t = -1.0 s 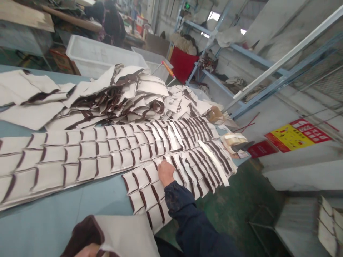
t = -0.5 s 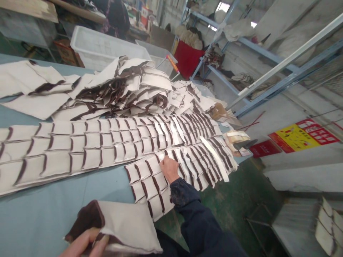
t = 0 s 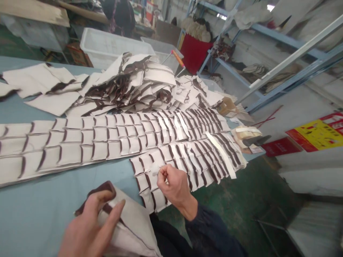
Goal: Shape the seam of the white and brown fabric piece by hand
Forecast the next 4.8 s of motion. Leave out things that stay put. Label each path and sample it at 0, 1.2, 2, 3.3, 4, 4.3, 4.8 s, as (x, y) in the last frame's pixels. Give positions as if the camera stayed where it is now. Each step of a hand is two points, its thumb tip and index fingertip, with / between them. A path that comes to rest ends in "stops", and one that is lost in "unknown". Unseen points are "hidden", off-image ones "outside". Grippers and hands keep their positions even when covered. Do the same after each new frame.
white and brown fabric piece: (126, 225) outside outside outside outside outside outside
white tape strip: (156, 171) (140, 220) outside outside outside outside outside
left hand: (119, 200)/(112, 194) (119, 247)/(121, 225) outside (107, 249)/outside outside outside outside
right hand: (161, 173)/(159, 176) (139, 211)/(140, 216) outside (126, 248)/outside outside outside (122, 238)/(128, 234)

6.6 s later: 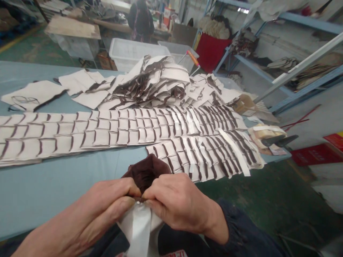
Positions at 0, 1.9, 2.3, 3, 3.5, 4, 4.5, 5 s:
white and brown fabric piece: (144, 211) (133, 232) (139, 232) (123, 228) (133, 228) (137, 224) (140, 215) (143, 212)
white tape strip: (141, 230) outside (159, 238) (144, 220) hidden hidden hidden hidden
right hand: (142, 201)/(144, 210) outside/(156, 256) (162, 193)/(168, 209) (134, 163)/(142, 169) (124, 180)/(132, 173) (119, 214)/(133, 194) (126, 196)/(140, 191) (137, 188)/(141, 187)

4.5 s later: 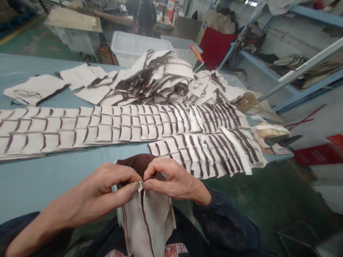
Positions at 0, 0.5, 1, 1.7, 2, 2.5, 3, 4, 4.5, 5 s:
white and brown fabric piece: (146, 211) (148, 207) (146, 204) (146, 208) (146, 208) (142, 204) (144, 206) (147, 211) (145, 221) (147, 222)
left hand: (135, 180)/(133, 196) (137, 175)/(130, 194) (138, 175)/(125, 195) (132, 181)/(127, 196) (134, 179)/(130, 194) (134, 179)/(135, 193) (133, 178)/(135, 187) (133, 177)/(132, 193) (140, 184)/(134, 196) (142, 186)/(134, 204)
right hand: (132, 191)/(145, 187) (142, 184)/(146, 183) (141, 186)/(145, 184) (138, 183)/(141, 185) (142, 180)/(142, 184) (141, 181)/(145, 180) (139, 182)/(145, 179) (137, 187)/(146, 187) (137, 195)/(151, 193) (141, 199)/(150, 198)

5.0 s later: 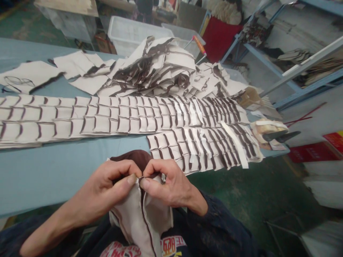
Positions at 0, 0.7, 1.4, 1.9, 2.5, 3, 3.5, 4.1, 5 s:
white and brown fabric piece: (144, 208) (141, 210) (150, 216) (160, 214) (157, 214) (156, 213) (157, 216) (161, 216) (163, 209)
left hand: (139, 174)/(131, 191) (141, 176)/(130, 189) (145, 190)/(133, 198) (151, 184)/(142, 199) (155, 182)/(144, 199) (159, 195)/(141, 205) (147, 191)/(137, 201) (145, 178)/(141, 189) (139, 190)/(148, 181)
right hand: (138, 186)/(147, 186) (139, 181)/(149, 184) (145, 186)/(150, 194) (154, 183)/(154, 186) (154, 180)/(159, 186) (157, 179)/(154, 182) (156, 190)/(158, 190) (151, 187)/(154, 183) (155, 189)/(159, 189)

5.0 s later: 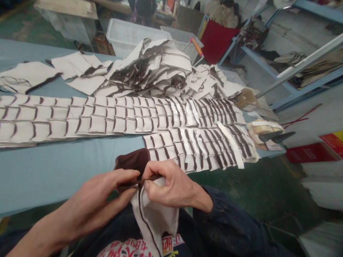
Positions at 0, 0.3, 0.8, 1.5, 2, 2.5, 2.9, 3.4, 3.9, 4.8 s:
white and brown fabric piece: (151, 207) (150, 210) (140, 200) (140, 202) (135, 197) (128, 195) (125, 192) (112, 199) (122, 198) (128, 192)
left hand: (129, 188)/(138, 179) (133, 182)/(132, 194) (135, 182)/(127, 195) (130, 180)/(124, 201) (134, 174)/(133, 191) (126, 180)/(105, 186) (111, 159)/(101, 184) (114, 176)/(101, 183) (118, 162)/(121, 171) (132, 158)/(118, 179)
right hand: (145, 187)/(148, 187) (148, 189)/(147, 190) (140, 189)/(141, 193) (116, 201)/(145, 188) (122, 184)/(146, 177) (122, 194)/(140, 191) (157, 158)/(163, 166) (134, 180)/(135, 177) (119, 162)/(136, 167) (116, 183)/(137, 165)

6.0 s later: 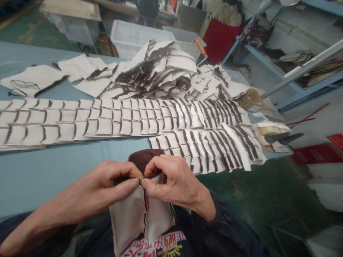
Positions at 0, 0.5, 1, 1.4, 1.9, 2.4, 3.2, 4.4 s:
white and brown fabric piece: (140, 207) (143, 216) (141, 215) (139, 210) (137, 204) (138, 197) (146, 189) hidden
left hand: (141, 180)/(136, 196) (142, 187)/(131, 198) (139, 183)/(133, 198) (139, 179)/(130, 194) (137, 180)/(125, 189) (134, 172)/(136, 178) (132, 176)/(148, 177) unknown
right hand: (140, 182)/(145, 179) (142, 191)/(143, 187) (144, 181)/(142, 190) (146, 181)/(142, 183) (142, 178)/(145, 179) (143, 175)/(141, 168) (143, 182)/(152, 177) unknown

